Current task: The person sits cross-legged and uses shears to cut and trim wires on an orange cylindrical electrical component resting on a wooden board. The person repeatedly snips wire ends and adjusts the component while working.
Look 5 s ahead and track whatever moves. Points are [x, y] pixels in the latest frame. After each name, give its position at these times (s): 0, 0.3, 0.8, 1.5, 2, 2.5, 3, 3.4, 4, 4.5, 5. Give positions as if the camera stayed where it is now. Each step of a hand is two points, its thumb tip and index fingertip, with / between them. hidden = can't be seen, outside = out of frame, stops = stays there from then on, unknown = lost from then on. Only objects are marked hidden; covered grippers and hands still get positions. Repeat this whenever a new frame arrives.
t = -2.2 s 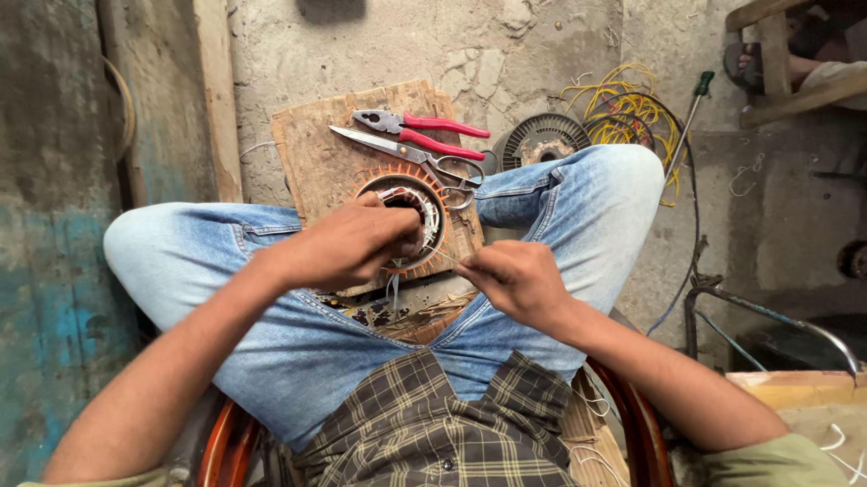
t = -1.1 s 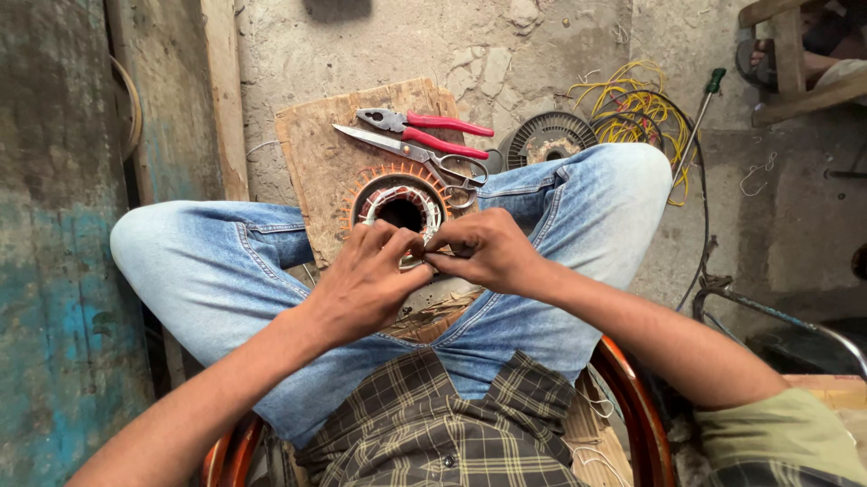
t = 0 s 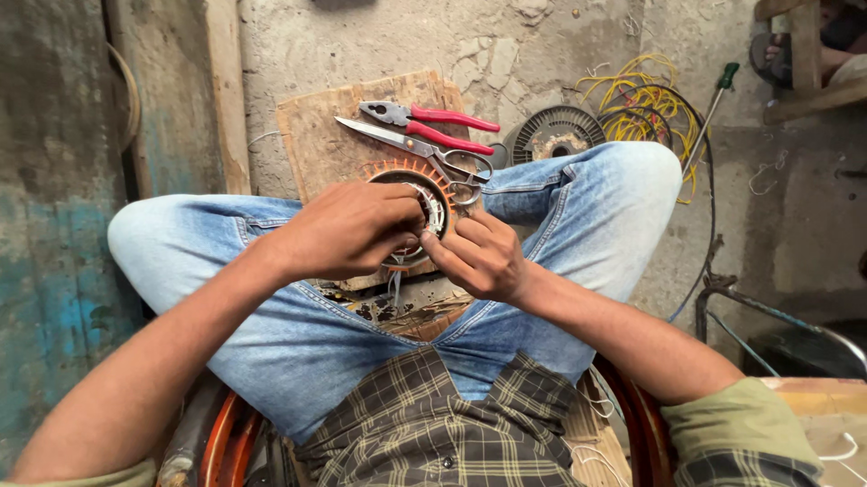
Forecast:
large metal shears: [423, 149] [423, 149] [423, 149] [423, 156] [466, 193] [614, 200] [548, 223] [550, 238] [489, 231] [475, 225] [535, 184]
left hand: [407, 240]/[408, 224] [409, 256]/[407, 238] [414, 256]/[406, 241] [397, 209]/[387, 197] [393, 214]/[404, 202] [412, 235]/[413, 211] [407, 215]/[395, 203] [405, 228]/[408, 217] [398, 199]/[404, 198] [398, 198]/[410, 196] [321, 62]/[315, 64]
right hand: [434, 251]/[420, 232] [459, 244]/[469, 241] [445, 282]/[441, 278] [445, 181]/[424, 154] [459, 215]/[455, 167] [603, 275]/[601, 211] [551, 285]/[579, 221] [553, 297]/[579, 230] [508, 288]/[517, 213] [503, 291]/[504, 211] [522, 243]/[537, 174]

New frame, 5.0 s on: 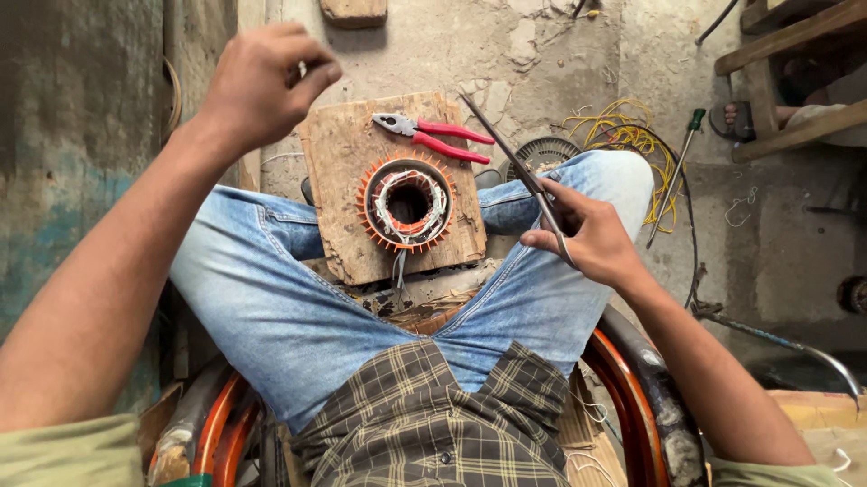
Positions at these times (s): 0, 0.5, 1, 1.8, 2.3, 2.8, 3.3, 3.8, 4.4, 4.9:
orange finned motor housing: [406, 203] [406, 203] [406, 203] [408, 217] [409, 275] [416, 267] stops
large metal shears: [531, 183] [492, 195] [481, 184] [418, 169] [432, 181] stops
right hand: [520, 242]/[533, 179] [495, 242]/[508, 194] [470, 225]/[482, 166] [447, 228]/[445, 204] [454, 280]/[446, 251] [452, 267]/[455, 243] [438, 229]/[437, 198] [454, 228]/[450, 215] [469, 227]/[477, 219] [459, 232]/[444, 188]

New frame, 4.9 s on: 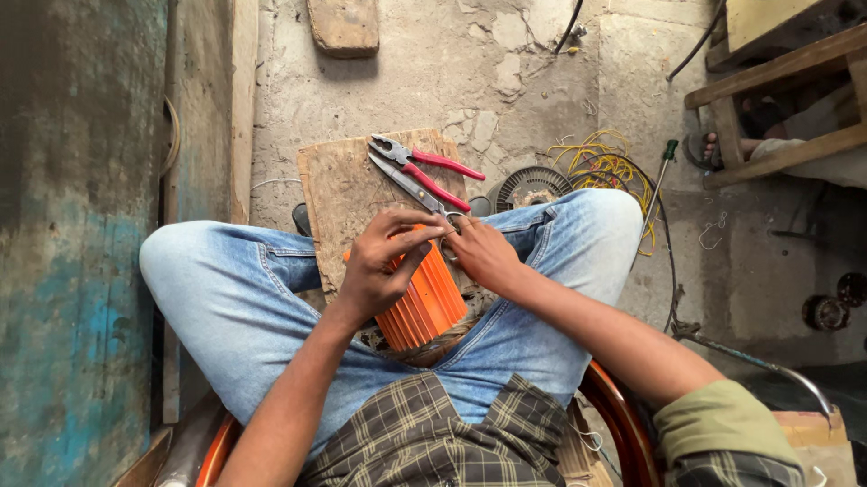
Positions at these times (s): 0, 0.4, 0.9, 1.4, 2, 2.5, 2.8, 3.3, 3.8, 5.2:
large metal shears: [428, 200] [464, 230] [555, 206] [521, 257] [645, 289] [560, 183] [491, 194] [499, 220] [556, 255] [548, 196]
left hand: [428, 249]/[440, 230] [424, 240]/[432, 223] [423, 231]/[427, 217] [574, 300]/[593, 286] [583, 328]/[574, 325] [429, 249]/[441, 234] [431, 268]/[436, 260] [432, 277]/[436, 262] [430, 264]/[431, 257] [435, 268]/[440, 260]
right hand: [449, 252]/[435, 208] [503, 233]/[494, 232] [672, 233]/[648, 228] [706, 316]/[667, 321] [743, 265]/[682, 226] [530, 198]/[535, 187] [451, 262]/[455, 238] [456, 282]/[467, 258] [517, 295]/[553, 274] [492, 242]/[500, 226]

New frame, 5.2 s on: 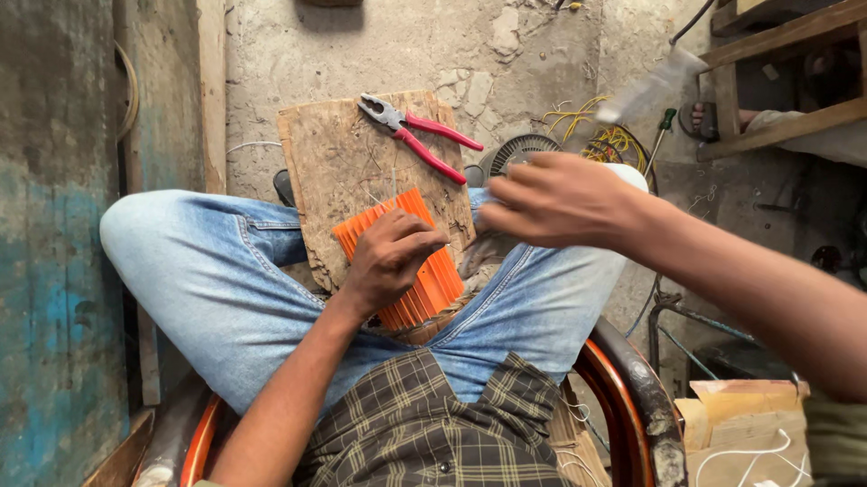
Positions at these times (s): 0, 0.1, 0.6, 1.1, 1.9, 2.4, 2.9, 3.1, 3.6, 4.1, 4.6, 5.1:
large metal shears: [562, 176] [510, 175] [497, 190] [592, 219] [519, 241] [487, 153] [458, 148] [453, 148] [473, 149] [523, 122] [542, 224] [521, 226]
left hand: [436, 248]/[441, 239] [436, 249]/[440, 240] [434, 256]/[438, 245] [435, 246]/[435, 236] [431, 238]/[428, 237] [443, 248]/[437, 245] [395, 205]/[385, 209] [368, 177]/[359, 165] [334, 183]/[334, 179] [439, 239]/[446, 220] [425, 238]/[426, 226] [426, 242]/[428, 231]
right hand: [498, 223]/[508, 207] [471, 228]/[467, 214] [455, 253]/[464, 229] [542, 233]/[545, 217] [491, 213]/[493, 203] [441, 143]/[455, 135] [414, 134]/[415, 124] [407, 139]/[410, 127] [435, 132]/[436, 129] [488, 105]/[491, 97] [480, 250]/[464, 232] [480, 250]/[485, 224]

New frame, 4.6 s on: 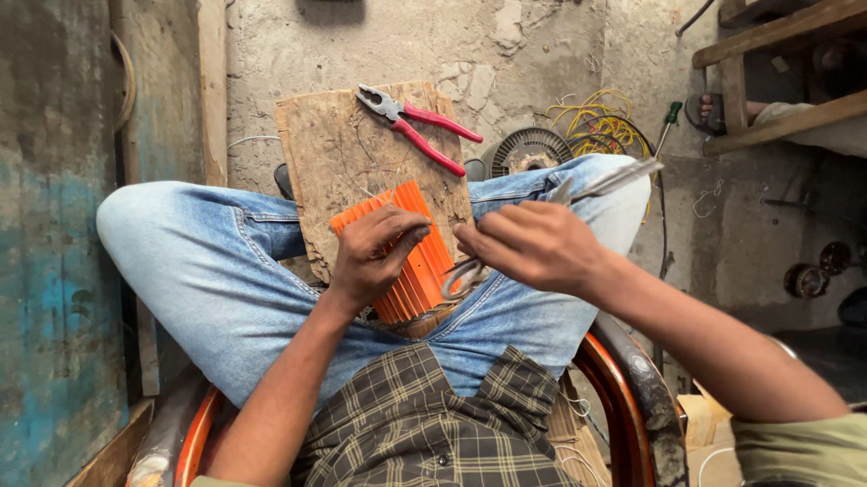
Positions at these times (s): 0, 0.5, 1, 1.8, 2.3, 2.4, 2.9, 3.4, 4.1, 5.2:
large metal shears: [542, 216] [521, 219] [481, 177] [568, 197] [475, 272] [478, 272] [603, 222] [485, 177] [500, 247] [572, 255]
left hand: [424, 232]/[425, 219] [425, 236]/[426, 225] [430, 248]/[430, 235] [433, 243]/[433, 234] [431, 235]/[434, 225] [435, 239]/[435, 228] [428, 241]/[430, 232] [428, 250]/[428, 240] [426, 248]/[429, 237] [415, 229]/[416, 222]
right hand: [479, 243]/[463, 225] [479, 244]/[484, 218] [460, 242]/[452, 229] [537, 202]/[547, 208] [440, 230]/[449, 239] [444, 231]/[451, 240] [578, 216]/[591, 220] [454, 247]/[447, 230] [490, 278]/[499, 246] [545, 240]/[548, 237]

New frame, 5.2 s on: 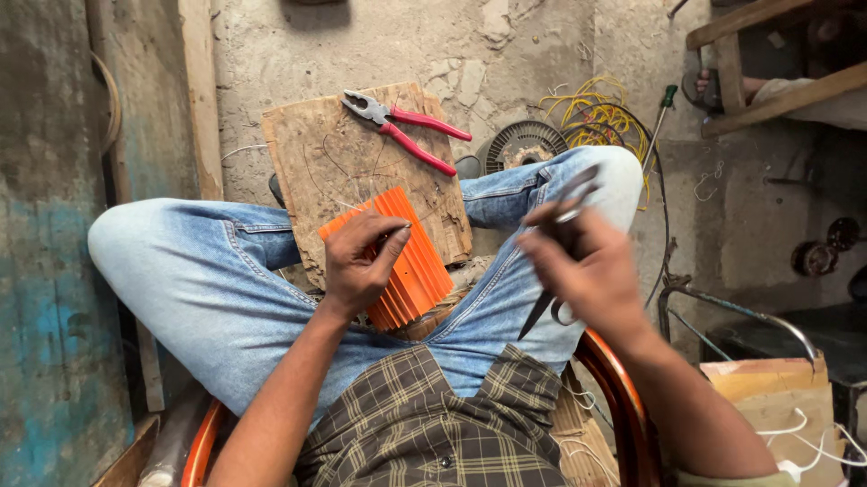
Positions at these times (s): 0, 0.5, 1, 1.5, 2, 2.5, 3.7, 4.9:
large metal shears: [559, 250] [458, 153] [412, 174] [412, 174] [412, 174] [415, 171] [498, 176] [460, 200]
left hand: [405, 231]/[406, 223] [401, 226]/[398, 221] [399, 223]/[398, 219] [407, 226]/[404, 221] [410, 233]/[409, 224] [411, 234]/[406, 227] [410, 238]/[406, 228] [416, 249]/[412, 237]
right hand: [532, 237]/[535, 234] [439, 113]/[449, 121] [427, 143]/[425, 127] [454, 225]/[443, 209] [455, 243]/[451, 253] [407, 186]/[426, 167] [455, 208]/[463, 190] [441, 227]/[446, 216]

